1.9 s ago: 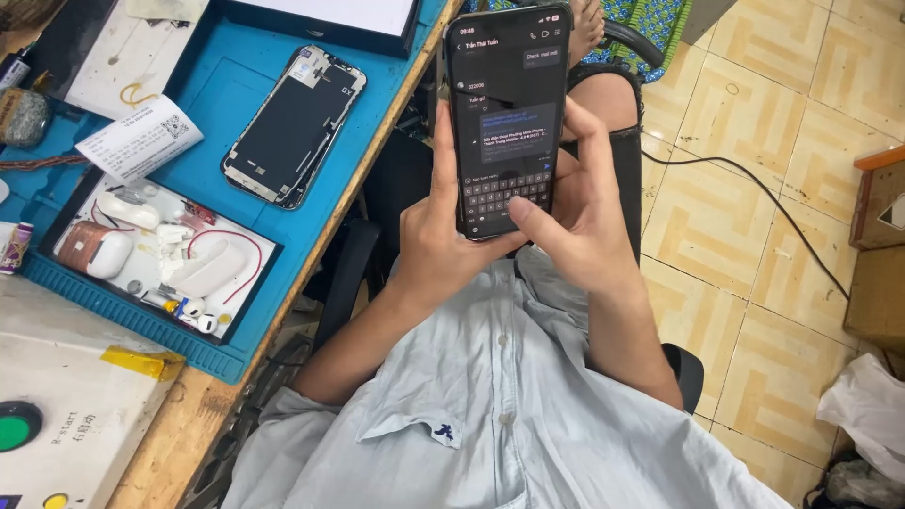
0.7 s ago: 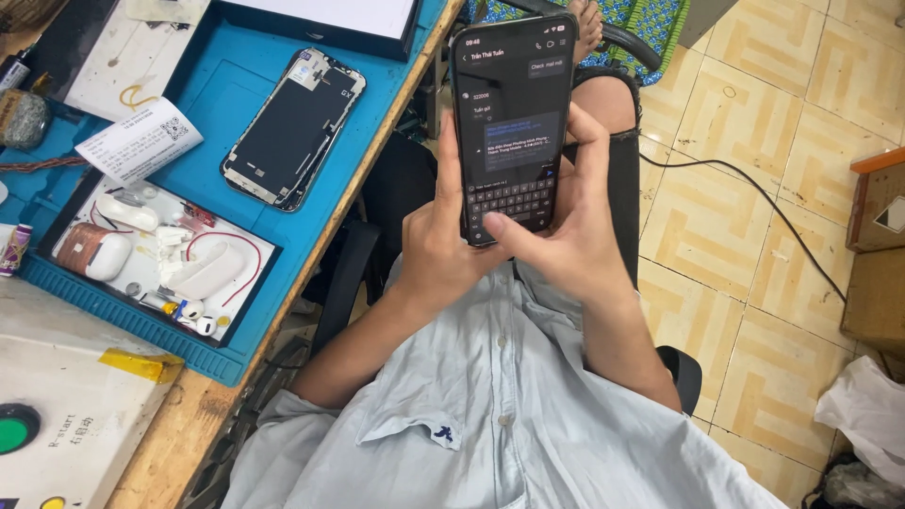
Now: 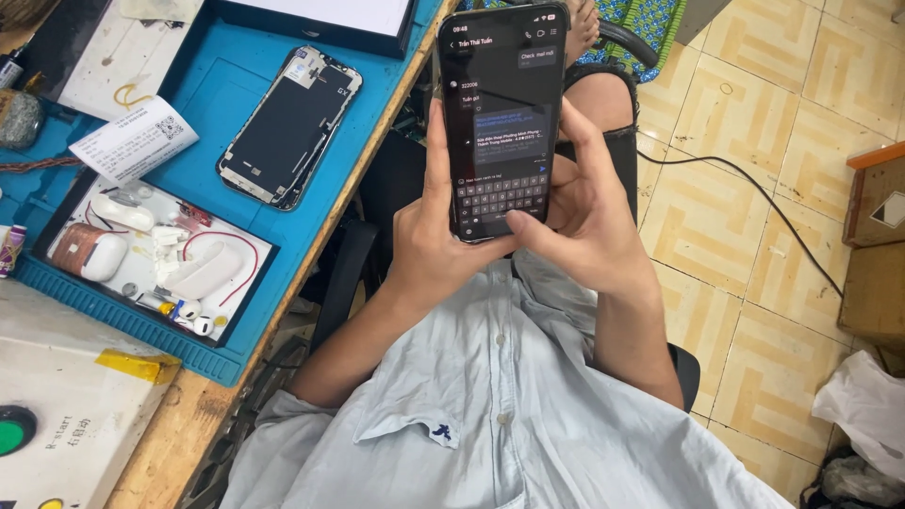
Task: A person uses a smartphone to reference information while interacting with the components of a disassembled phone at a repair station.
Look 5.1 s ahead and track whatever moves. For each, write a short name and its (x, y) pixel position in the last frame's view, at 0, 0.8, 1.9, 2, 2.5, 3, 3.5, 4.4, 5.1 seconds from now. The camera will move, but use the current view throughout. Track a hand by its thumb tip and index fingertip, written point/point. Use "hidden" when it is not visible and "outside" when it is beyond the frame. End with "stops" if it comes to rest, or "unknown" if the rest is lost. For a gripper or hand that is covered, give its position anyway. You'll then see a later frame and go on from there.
left hand: (531, 227)/(428, 119) (522, 219)/(442, 133) (539, 241)/(425, 110) (538, 242)/(426, 110) (536, 242)/(425, 113) (527, 234)/(432, 131) (536, 229)/(431, 131) (527, 231)/(421, 128) (530, 231)/(420, 121)
right hand: (506, 213)/(547, 95) (478, 205)/(539, 108) (535, 203)/(552, 101) (534, 203)/(555, 100) (535, 204)/(553, 102) (487, 204)/(540, 105) (509, 180)/(543, 103) (492, 187)/(533, 92) (505, 201)/(538, 93)

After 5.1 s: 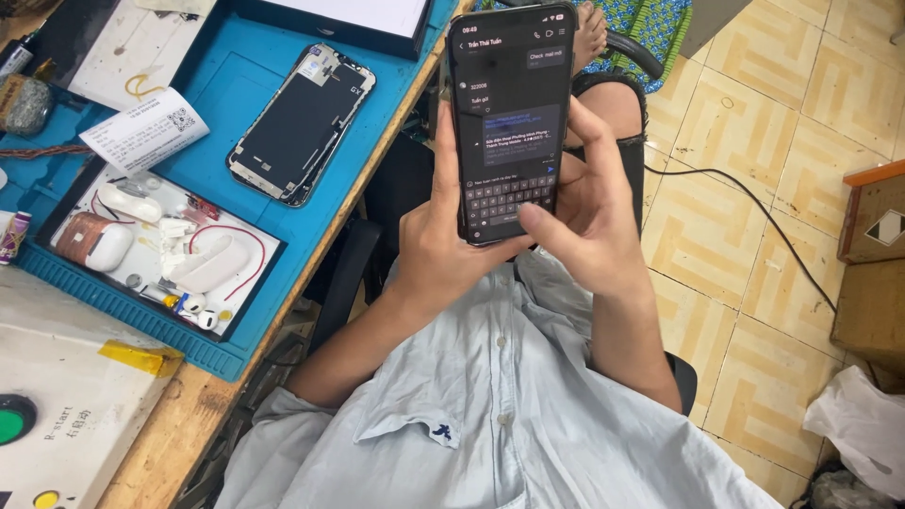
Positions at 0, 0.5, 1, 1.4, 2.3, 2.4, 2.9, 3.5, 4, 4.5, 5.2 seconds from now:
left hand: (540, 235)/(436, 121) (541, 228)/(439, 126) (539, 230)/(448, 131) (536, 229)/(442, 132) (539, 230)/(441, 126) (542, 229)/(442, 124) (543, 233)/(439, 120) (540, 226)/(454, 131) (549, 237)/(446, 124) stops
right hand: (519, 203)/(555, 97) (513, 184)/(554, 98) (503, 201)/(554, 103) (505, 214)/(547, 99) (512, 185)/(551, 97) (513, 181)/(557, 97) (523, 203)/(563, 99) (495, 189)/(553, 110) (554, 172)/(569, 103) (505, 203)/(558, 98) (531, 182)/(566, 105)

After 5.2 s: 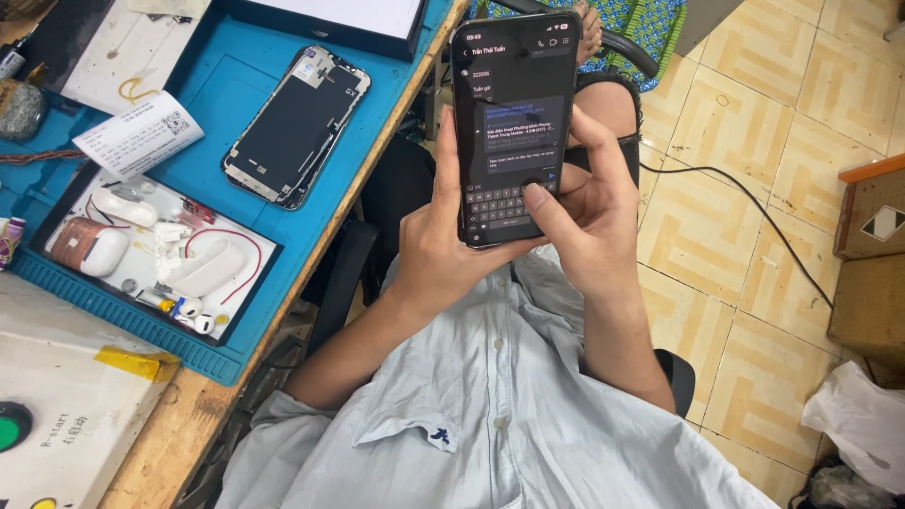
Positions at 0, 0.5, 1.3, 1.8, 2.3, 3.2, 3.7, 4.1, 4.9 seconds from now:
left hand: (545, 235)/(442, 124) (541, 233)/(441, 128) (527, 221)/(454, 144) (525, 227)/(451, 139) (537, 236)/(438, 124) (539, 232)/(434, 127) (522, 222)/(444, 138) (525, 226)/(444, 137) (542, 235)/(441, 127)
right hand: (526, 184)/(561, 107) (517, 186)/(559, 104) (479, 201)/(548, 114) (482, 208)/(552, 107) (513, 209)/(552, 103) (520, 182)/(553, 100) (470, 206)/(544, 108) (475, 207)/(548, 108) (520, 188)/(554, 107)

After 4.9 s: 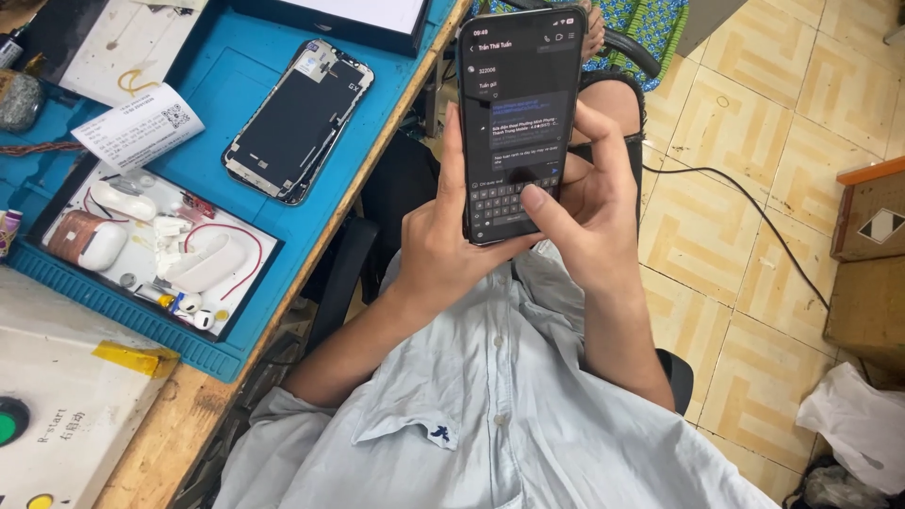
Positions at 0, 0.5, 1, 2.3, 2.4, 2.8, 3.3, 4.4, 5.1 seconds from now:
right hand: (524, 186)/(559, 104) (509, 215)/(554, 99) (505, 212)/(554, 101) (517, 185)/(561, 109) (524, 176)/(563, 114) (529, 205)/(561, 103) (525, 204)/(557, 107) (524, 198)/(557, 103) (527, 207)/(561, 102)

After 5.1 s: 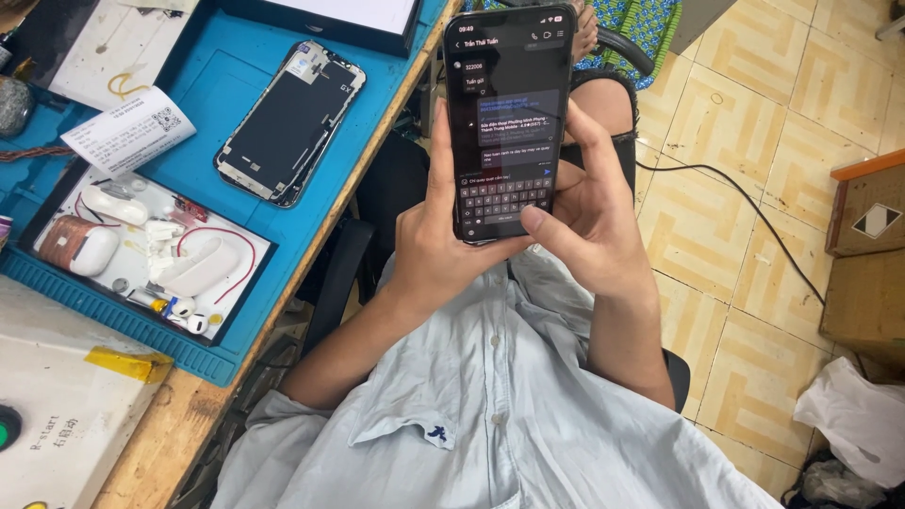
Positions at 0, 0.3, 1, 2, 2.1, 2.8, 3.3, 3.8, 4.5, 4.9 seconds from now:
right hand: (522, 207)/(555, 101) (531, 203)/(563, 101) (533, 204)/(562, 101) (538, 197)/(564, 101) (538, 196)/(564, 100) (538, 198)/(564, 102) (548, 184)/(567, 106) (555, 178)/(565, 107) (561, 174)/(565, 106) (561, 173)/(565, 105)

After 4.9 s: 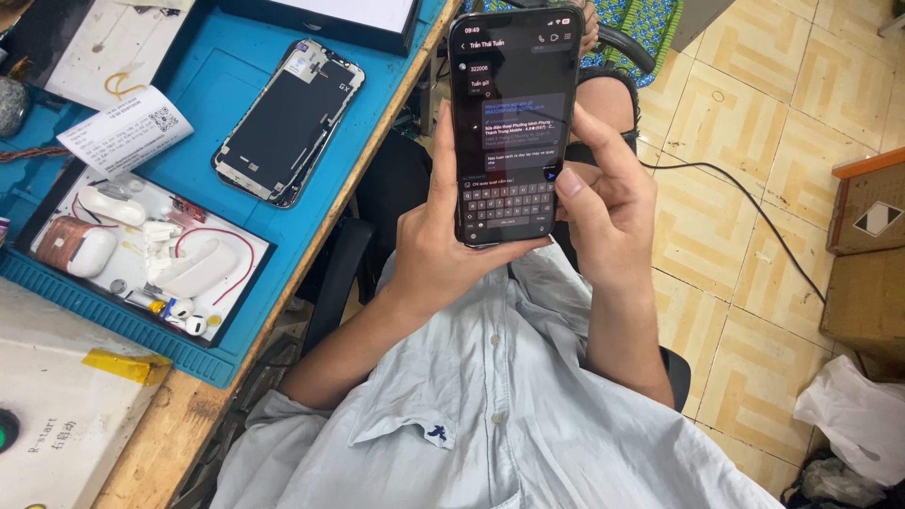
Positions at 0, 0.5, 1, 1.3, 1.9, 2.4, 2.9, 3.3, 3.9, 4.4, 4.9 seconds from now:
left hand: (543, 241)/(437, 119) (544, 242)/(437, 118) (543, 237)/(437, 122) (523, 223)/(445, 133) (528, 236)/(451, 138) (527, 226)/(450, 136) (535, 222)/(456, 139) (539, 231)/(445, 128) (536, 230)/(438, 119) (525, 227)/(444, 131) (538, 231)/(438, 119)
right hand: (561, 173)/(565, 103) (557, 174)/(564, 105) (544, 187)/(561, 106) (477, 196)/(545, 106) (485, 208)/(552, 109) (475, 203)/(550, 109) (489, 181)/(552, 118) (513, 188)/(554, 108) (511, 202)/(553, 100) (473, 203)/(550, 104) (514, 195)/(557, 100)

